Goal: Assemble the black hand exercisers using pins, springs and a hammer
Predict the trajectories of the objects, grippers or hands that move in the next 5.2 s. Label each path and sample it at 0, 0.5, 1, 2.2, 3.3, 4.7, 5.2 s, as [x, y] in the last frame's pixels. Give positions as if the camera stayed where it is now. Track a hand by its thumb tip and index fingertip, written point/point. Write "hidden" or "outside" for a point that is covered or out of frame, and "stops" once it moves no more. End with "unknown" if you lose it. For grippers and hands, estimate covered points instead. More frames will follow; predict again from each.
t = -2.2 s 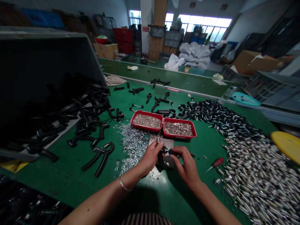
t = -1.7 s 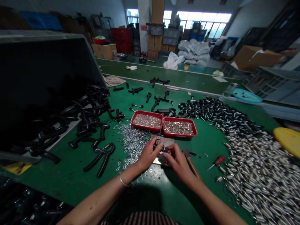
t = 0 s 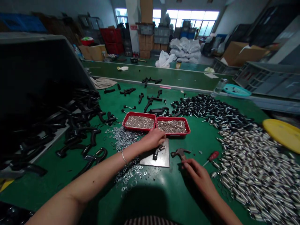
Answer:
wooden-handled claw hammer: [186, 166] [188, 173] [188, 175] [182, 160] [181, 163] stops
black exerciser handle with spring: [156, 153] [156, 153] [155, 153] [154, 150] [166, 149] [158, 172] [157, 172]
black hooked exerciser handle: hidden hidden hidden hidden [152, 105] [146, 161] [152, 161]
left hand: [166, 140]/[165, 139] [164, 127]/[163, 128] [160, 144]/[157, 146] [158, 159]/[157, 140] [150, 106]/[149, 104] [152, 148]/[155, 152] [155, 155]/[154, 151]
right hand: [184, 163]/[181, 164] [185, 168]/[184, 157] [183, 160]/[179, 164] [179, 159]/[181, 151] [175, 143]/[173, 142] [158, 152]/[159, 157] [158, 156]/[161, 161]

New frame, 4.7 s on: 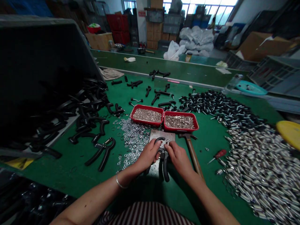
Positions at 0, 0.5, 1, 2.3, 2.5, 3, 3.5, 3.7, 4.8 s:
wooden-handled claw hammer: [194, 157] [194, 157] [194, 157] [194, 157] [194, 157] [194, 157] [194, 164] [201, 165] [195, 160]
black exerciser handle with spring: [165, 164] [165, 164] [161, 160] [160, 152] stops
black hooked exerciser handle: [154, 153] [160, 153] [155, 149] [154, 144] [154, 144] [155, 143] [157, 142] stops
left hand: [161, 141]/[162, 145] [163, 148]/[162, 144] [166, 153]/[162, 143] [170, 117]/[170, 118] [164, 120]/[164, 119] [158, 135]/[158, 135] [161, 141]/[159, 142] stops
right hand: [166, 145]/[166, 150] [167, 149]/[169, 154] [164, 143]/[163, 142] [176, 129]/[176, 131] [172, 137]/[171, 138] [169, 136]/[169, 137] [189, 147]/[193, 145] [190, 149]/[192, 147] [183, 149]/[182, 144]

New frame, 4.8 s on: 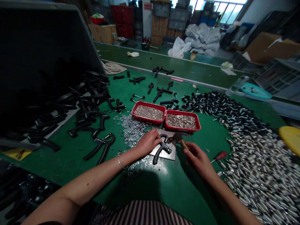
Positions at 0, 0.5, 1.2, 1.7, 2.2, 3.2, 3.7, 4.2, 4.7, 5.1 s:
wooden-handled claw hammer: [197, 161] [194, 159] [190, 167] stops
red-handled screwdriver: [219, 157] [219, 157] [220, 156] [220, 155] [191, 133] [181, 126] [203, 147] stops
black exerciser handle with spring: [159, 152] [161, 151] [164, 152] [167, 150] stops
left hand: [161, 139]/[160, 141] [166, 151]/[163, 132] [156, 140]/[155, 131] [159, 144]/[158, 137] [161, 148]/[160, 138] [161, 147]/[159, 139] [144, 111]/[146, 111] [141, 108]/[142, 109] [140, 107]/[142, 107] [136, 110]/[137, 109]
right hand: [185, 150]/[183, 144] [184, 153]/[181, 142] [211, 148]/[216, 148] [218, 153]/[223, 155] [187, 133]/[187, 132] [180, 120]/[175, 125] [201, 133]/[201, 132] [155, 115]/[156, 116] [162, 113]/[163, 114] [172, 142]/[173, 142]

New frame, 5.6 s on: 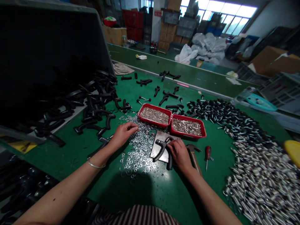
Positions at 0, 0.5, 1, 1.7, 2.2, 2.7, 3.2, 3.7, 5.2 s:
wooden-handled claw hammer: [197, 167] [197, 167] [205, 173] [199, 165] [192, 161] [203, 167] [206, 167] [201, 153] [205, 185]
black exerciser handle with spring: [170, 156] [170, 157] [171, 157] [171, 157] [171, 157] [172, 156] [172, 157] [172, 157] [107, 155]
black hooked exerciser handle: [162, 150] [162, 151] [163, 150] [162, 151] [162, 151] [163, 150] [162, 150] [163, 149] [101, 147]
left hand: [138, 128]/[139, 128] [164, 144]/[163, 145] [167, 146]/[168, 145] [151, 113]/[152, 114] [156, 113]/[157, 113] [170, 135]/[170, 136] [169, 138]/[169, 138] [167, 151]/[168, 147] [113, 119]/[109, 121]
right hand: [169, 145]/[168, 146] [171, 146]/[170, 144] [195, 169]/[193, 161] [193, 166]/[190, 166] [185, 164]/[188, 168] [194, 165]/[191, 169] [196, 164]/[190, 164] [189, 151]/[184, 139] [198, 179]/[193, 169]

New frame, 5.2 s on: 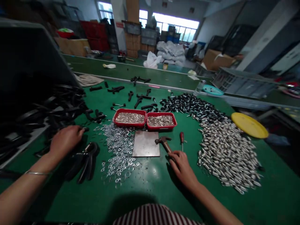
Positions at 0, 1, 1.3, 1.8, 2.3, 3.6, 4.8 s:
wooden-handled claw hammer: [174, 159] [170, 150] stops
steel coil spring: hidden hidden [187, 136] [170, 141] [165, 149] [148, 143] [134, 144]
black exerciser handle: hidden hidden [102, 117] [102, 117] [102, 117] [94, 114] [134, 153]
left hand: [85, 130]/[81, 133] [112, 140]/[114, 141] [114, 137]/[114, 138] [154, 144]/[153, 142] [165, 147]/[164, 146] [96, 116]/[97, 112] [136, 145]/[138, 147]

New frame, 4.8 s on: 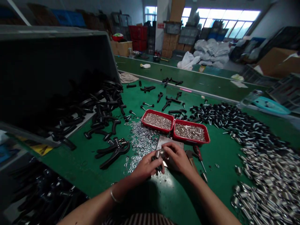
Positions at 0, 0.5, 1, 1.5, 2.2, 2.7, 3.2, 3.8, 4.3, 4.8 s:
steel coil spring: [159, 153] [130, 137] [137, 135] [137, 134] [150, 140] [160, 142] [163, 142] [164, 141] [163, 141] [161, 142]
black exerciser handle: [158, 164] [131, 150] [137, 144] [141, 147] [153, 152] [163, 157] [164, 159] [168, 157] [166, 159] [161, 161]
small metal nut: hidden [146, 136] [153, 142] [172, 149] [173, 147] [166, 153] [170, 155] hidden hidden hidden
black-knobbed adjustment screw: hidden hidden hidden hidden hidden hidden hidden [226, 132] [178, 155] [172, 156]
left hand: [162, 156]/[163, 158] [136, 138]/[138, 142] [142, 135]/[144, 136] [143, 135]/[145, 137] [155, 142]/[157, 143] [165, 144]/[165, 146] [168, 144]/[169, 147] [170, 142]/[169, 146] [170, 143]/[170, 146] [167, 145]/[168, 148]
right hand: [164, 147]/[162, 148] [147, 137]/[147, 137] [154, 138]/[154, 137] [174, 149]/[172, 148] [174, 148]/[173, 147] [168, 153]/[168, 153] [180, 159]/[175, 149] [229, 132]/[226, 133] [181, 157]/[177, 153] [175, 161]/[171, 157]

